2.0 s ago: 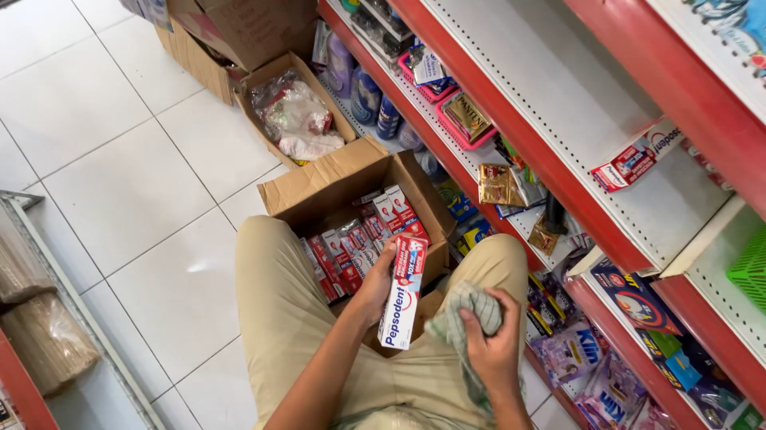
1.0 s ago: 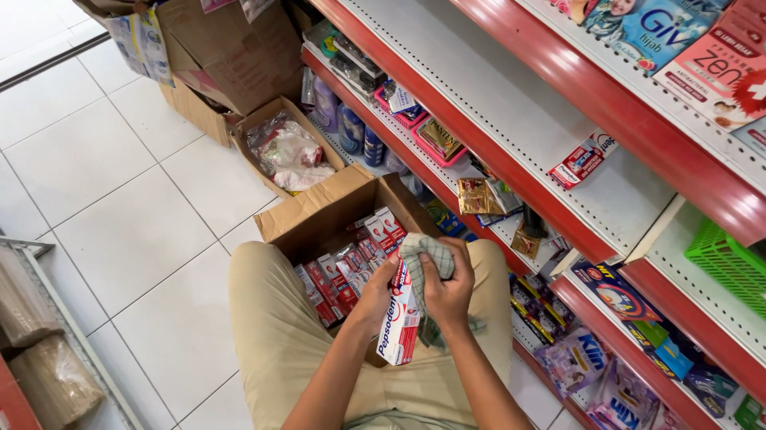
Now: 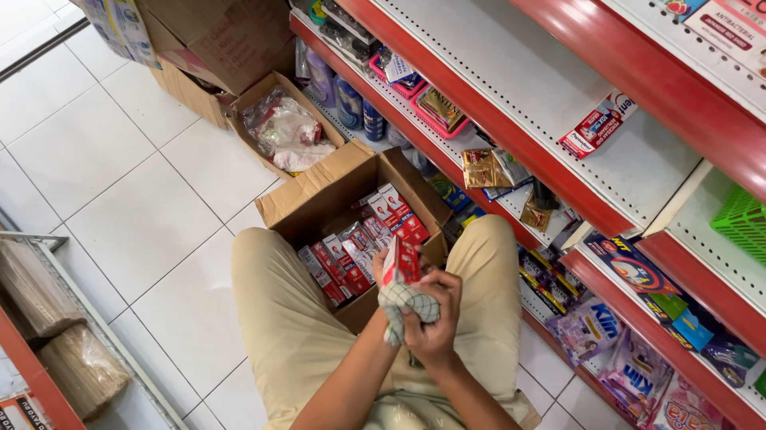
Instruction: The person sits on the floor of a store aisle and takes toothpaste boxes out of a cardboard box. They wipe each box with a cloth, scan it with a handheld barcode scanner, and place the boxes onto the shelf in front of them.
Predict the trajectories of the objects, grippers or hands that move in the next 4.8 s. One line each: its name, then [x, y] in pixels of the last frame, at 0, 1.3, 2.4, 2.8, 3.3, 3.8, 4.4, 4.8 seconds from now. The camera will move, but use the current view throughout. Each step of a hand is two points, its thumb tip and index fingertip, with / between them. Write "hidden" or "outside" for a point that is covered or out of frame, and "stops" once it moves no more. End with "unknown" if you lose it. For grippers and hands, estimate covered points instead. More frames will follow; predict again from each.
red and white Pepsodent toothpaste box: [401, 268] [402, 286] [394, 240] [386, 205] [393, 201] [391, 208] [407, 215] [431, 215]
green checkered cloth: [407, 311] [472, 364] stops
black handheld barcode scanner: [542, 196] [533, 188] [490, 281] [441, 308] [437, 296] [434, 298] [522, 220] [527, 180]
left hand: [372, 246]/[402, 244] [401, 248]/[405, 223] [386, 220]/[421, 240] [377, 183]/[405, 212] [379, 181]/[407, 217] [380, 191]/[407, 221] [387, 199]/[421, 223] [409, 210]/[450, 221]
right hand: [406, 306]/[414, 286] [522, 191]/[550, 174] [485, 325]/[485, 318] [444, 348]/[446, 313] [433, 334]/[437, 299] [433, 338]/[437, 297] [517, 253]/[541, 227] [525, 178]/[554, 170]

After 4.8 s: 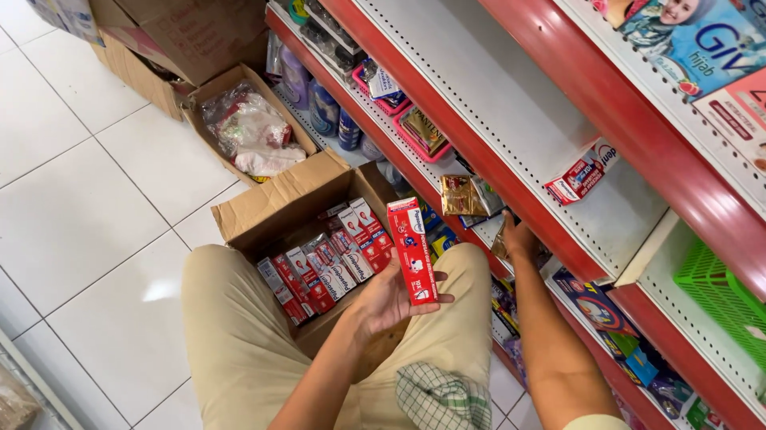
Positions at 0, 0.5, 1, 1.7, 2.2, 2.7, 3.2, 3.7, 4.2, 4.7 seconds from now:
red and white Pepsodent toothpaste box: [413, 252] [446, 254] [438, 262] [537, 174] [561, 167] [564, 189] [568, 197] [568, 195] [565, 175] [565, 175]
left hand: [391, 246]/[433, 259] [426, 278]/[405, 242] [446, 309]/[429, 299] [533, 215]/[520, 195] [539, 215]/[552, 194] [538, 224]/[561, 201] [538, 221]/[563, 202] [543, 216]/[567, 196] [541, 224]/[563, 184] [236, 291]/[222, 265]
right hand: [502, 210]/[530, 203] [492, 249]/[514, 222] [449, 297]/[454, 247] [557, 216]/[590, 186] [558, 232]/[579, 209] [556, 243]/[581, 220] [559, 241]/[585, 219] [562, 236]/[589, 218] [556, 235]/[599, 218] [369, 274]/[368, 262]

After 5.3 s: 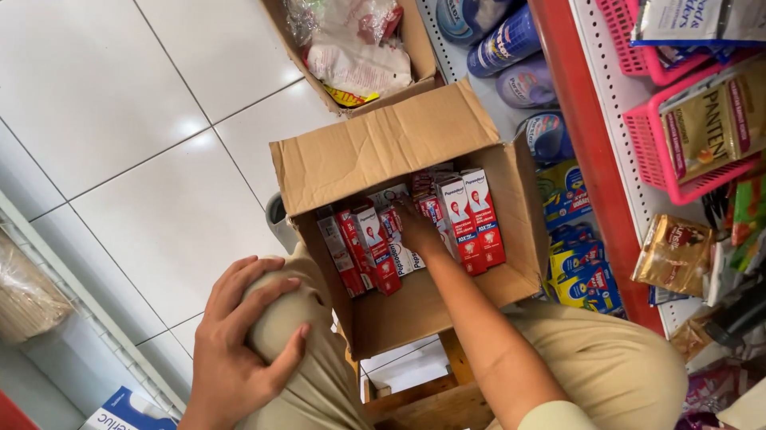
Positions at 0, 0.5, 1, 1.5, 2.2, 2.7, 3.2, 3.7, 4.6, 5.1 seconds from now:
red and white Pepsodent toothpaste box: [433, 227] [432, 221] [466, 334] [473, 397] [474, 340] [492, 419] outside [487, 402] [452, 293] [460, 321]
left hand: [300, 332]/[293, 285] [308, 298]/[302, 260] [451, 375]/[446, 317] [512, 378]/[547, 380] [480, 324]/[511, 347] [545, 405]/[567, 395] [539, 405]/outside [524, 396]/[526, 392] [426, 261]/[444, 269] [420, 293]/[437, 294]
right hand: [408, 232]/[396, 203] [409, 243]/[402, 222] [523, 355]/[530, 322] outside outside outside outside outside outside outside

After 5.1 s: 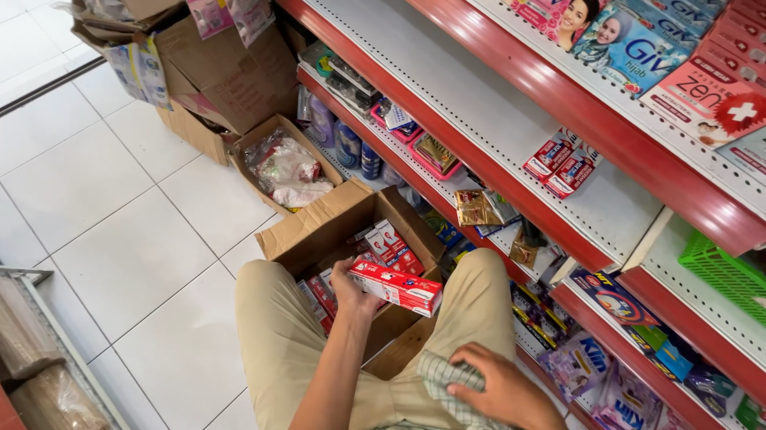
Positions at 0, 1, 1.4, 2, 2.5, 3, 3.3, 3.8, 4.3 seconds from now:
red and white Pepsodent toothpaste box: [395, 287] [423, 261] [391, 250] [376, 215] [377, 219] [382, 222] [412, 227] [453, 245] [494, 188]
black handheld barcode scanner: hidden hidden [530, 231] [476, 292] [431, 306] [459, 299] [528, 257] hidden hidden
left hand: [348, 255]/[360, 256] [418, 285]/[423, 265] [412, 270]/[403, 256] [389, 236]/[380, 225] [388, 241]/[380, 229] [388, 244]/[386, 233] [405, 244]/[416, 243] [438, 255]/[447, 263] [492, 193]/[483, 187]
right hand: [454, 390]/[455, 363] [482, 222]/[505, 208] [520, 228]/[540, 216] [481, 324]/[482, 310] [430, 345]/[435, 325] [458, 332]/[465, 304] [519, 279]/[537, 257] [526, 246]/[549, 234] [479, 282]/[490, 273]

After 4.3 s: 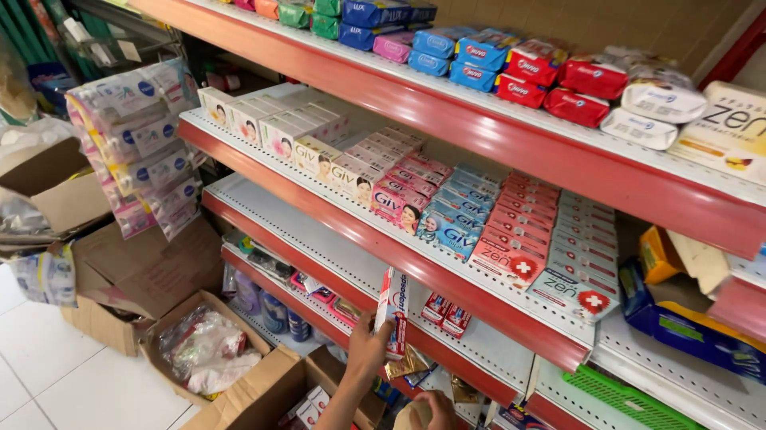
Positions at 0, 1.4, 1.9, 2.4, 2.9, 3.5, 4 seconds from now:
red and white Pepsodent toothpaste box: [393, 313] [419, 288] [421, 289] [417, 292] [417, 290] [409, 285] [409, 285]
left hand: [390, 318]/[386, 313] [411, 307]/[422, 291] [411, 309]/[427, 292] [411, 311]/[428, 303] [410, 307]/[431, 297] [407, 319]/[409, 280] [204, 391]/[201, 389]
right hand: [411, 407]/[418, 395] [438, 328]/[436, 308] [441, 330]/[434, 310] [436, 332]/[442, 310] [438, 328]/[451, 305] [441, 333]/[456, 313] outside

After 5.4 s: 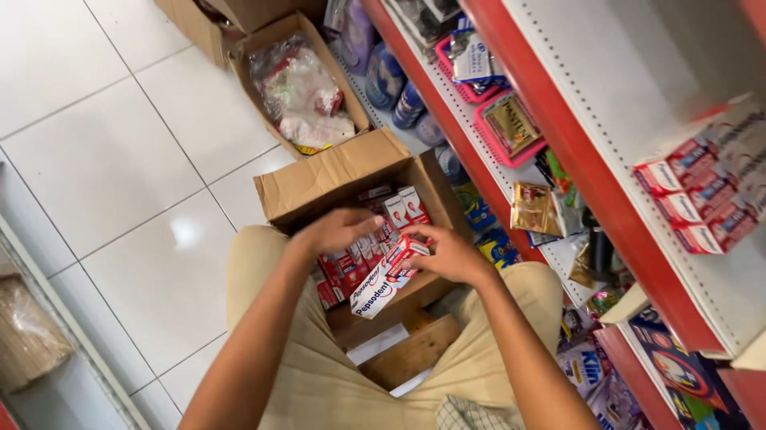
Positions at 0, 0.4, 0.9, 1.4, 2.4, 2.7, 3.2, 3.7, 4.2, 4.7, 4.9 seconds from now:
red and white Pepsodent toothpaste box: [388, 277] [436, 309] [457, 331] [428, 306] [437, 342] [471, 382] [434, 294] [456, 294] [449, 296] [445, 278] [450, 273]
green checkered cloth: [476, 416] [476, 416] [528, 328] [426, 383] [450, 378] [510, 375] [479, 380] outside stops
black handheld barcode scanner: [600, 253] [600, 253] [600, 253] [600, 253] [600, 253] [600, 253] [600, 253] [600, 253] [585, 293] [567, 340] [550, 340]
left hand: [379, 221]/[375, 220] [424, 286]/[461, 310] [445, 302]/[477, 320] [404, 296]/[432, 291] [422, 306]/[450, 295] [486, 400]/[479, 339] [416, 272]/[433, 273] [437, 272]/[437, 251] [440, 278]/[435, 252] [425, 278]/[400, 257] [421, 276]/[430, 272]
right hand: [405, 267]/[403, 237] outside/[495, 378] [533, 339]/[552, 314] [427, 407]/[430, 391] [454, 373]/[452, 355] [497, 347]/[491, 327] [474, 380]/[478, 367] [546, 351]/[544, 324] [584, 231]/[597, 227] [551, 367]/[556, 365] [537, 374]/[537, 369]

